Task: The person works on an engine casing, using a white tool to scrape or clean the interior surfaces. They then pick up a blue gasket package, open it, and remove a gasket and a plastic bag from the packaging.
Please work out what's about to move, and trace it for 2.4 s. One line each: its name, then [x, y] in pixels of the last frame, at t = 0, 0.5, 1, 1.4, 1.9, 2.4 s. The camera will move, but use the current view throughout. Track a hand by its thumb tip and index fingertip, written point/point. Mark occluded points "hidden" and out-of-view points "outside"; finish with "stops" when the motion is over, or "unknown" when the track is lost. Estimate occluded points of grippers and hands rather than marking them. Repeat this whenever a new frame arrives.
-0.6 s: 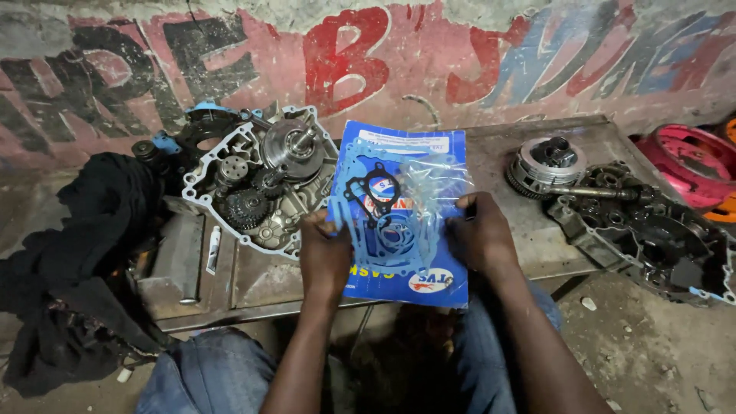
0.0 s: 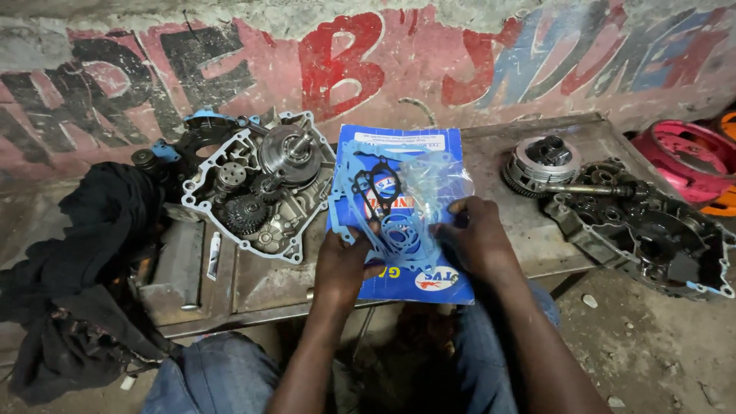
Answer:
left hand: [375, 222]/[364, 235] [352, 220]/[352, 222] [343, 212]/[340, 224] [347, 216]/[343, 227] [358, 230]/[366, 214] [339, 229]/[352, 228]
right hand: [440, 227]/[454, 212] [431, 277]/[443, 244] [436, 275]/[444, 245] [433, 276]/[443, 245] [447, 240]/[445, 236] [449, 212]/[443, 198]

